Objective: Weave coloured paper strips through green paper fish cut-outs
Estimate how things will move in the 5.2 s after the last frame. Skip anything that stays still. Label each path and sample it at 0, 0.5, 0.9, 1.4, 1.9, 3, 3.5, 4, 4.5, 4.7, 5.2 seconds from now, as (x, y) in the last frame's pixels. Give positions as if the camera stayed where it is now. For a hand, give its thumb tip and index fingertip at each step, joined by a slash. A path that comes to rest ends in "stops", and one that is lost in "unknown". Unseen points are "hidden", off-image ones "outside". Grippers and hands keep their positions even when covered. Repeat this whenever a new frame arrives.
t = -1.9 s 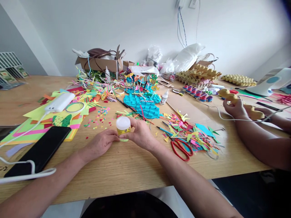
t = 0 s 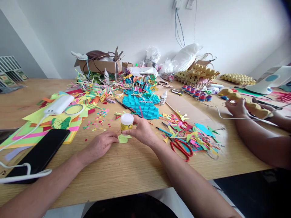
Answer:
white glue bottle with yellow label: (127, 125) (122, 125) (122, 124) (125, 123) (126, 122) (121, 129) (125, 128) (123, 129) (124, 126) (123, 125) (124, 124)
right hand: (122, 131)/(123, 122) (118, 131)/(119, 123) (118, 130)/(120, 122) (119, 129)/(122, 122) (120, 129)/(122, 121) (118, 136)/(118, 127) (120, 137)/(121, 127) (119, 136)/(120, 126) (120, 133)/(120, 123) (118, 132)/(120, 122) (118, 131)/(121, 122)

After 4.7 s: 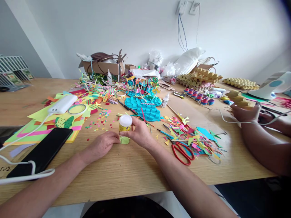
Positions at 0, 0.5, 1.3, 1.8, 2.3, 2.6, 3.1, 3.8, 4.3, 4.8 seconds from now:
right hand: (121, 132)/(122, 123) (121, 131)/(124, 123) (123, 132)/(125, 123) (121, 135)/(123, 125) (121, 133)/(123, 124) (119, 136)/(121, 126) (120, 138)/(123, 129) (123, 134)/(125, 125) stops

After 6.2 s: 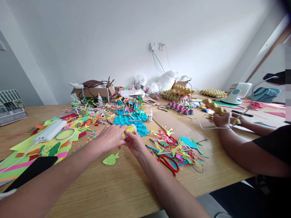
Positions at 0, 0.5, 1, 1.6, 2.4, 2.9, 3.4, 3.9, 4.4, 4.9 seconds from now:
white glue bottle with yellow label: (129, 131) (129, 129) (142, 127) (150, 122) stops
left hand: (123, 139)/(126, 130) (126, 133)/(127, 126) (130, 136)/(137, 120) (104, 156)/(113, 151) (104, 152)/(109, 149) (100, 151)/(106, 151) (102, 158)/(109, 158) (99, 165)/(107, 161) (101, 162)/(107, 164) (102, 161)/(105, 166)
right hand: (124, 131)/(126, 129) (130, 135)/(128, 125) (144, 131)/(141, 125) (151, 124)/(151, 121) (150, 126)/(150, 122) (155, 121)/(149, 120) unknown

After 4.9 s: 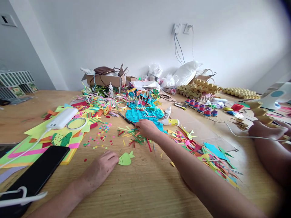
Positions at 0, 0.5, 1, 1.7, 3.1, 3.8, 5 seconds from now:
thin green paper strip: hidden hidden hidden hidden (131, 133) (138, 142) (158, 165)
left hand: (116, 160)/(119, 166) (113, 160)/(120, 164) (113, 164)/(121, 163) (115, 161)/(118, 167) (126, 135)/(129, 129) (139, 141)/(137, 143) (144, 158)/(141, 162)
right hand: (138, 128)/(136, 130) (128, 133)/(126, 134) (136, 126)/(132, 127) (126, 131)/(124, 132) (136, 140)/(137, 138) (143, 149)/(143, 149) (168, 161)/(168, 166)

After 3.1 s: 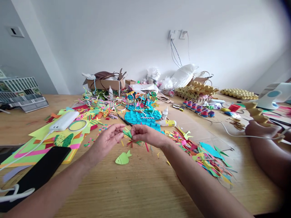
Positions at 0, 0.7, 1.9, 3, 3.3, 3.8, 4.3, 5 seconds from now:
thin green paper strip: (128, 133) (135, 141) (152, 161) (141, 171) (146, 163) (151, 170) (140, 178) (148, 186)
left hand: (123, 134)/(126, 129) (135, 140)/(133, 142) (138, 154)/(136, 158) (147, 157)/(144, 159) (144, 154)/(144, 158) (137, 153)/(136, 156) (136, 153)/(133, 157) (133, 156)/(131, 162)
right hand: (132, 139)/(133, 137) (139, 148)/(139, 148) (162, 158)/(162, 163) (150, 162)/(144, 166) (151, 157)/(148, 155) (145, 165)/(146, 167) (158, 181)/(158, 191) (138, 169)/(136, 171)

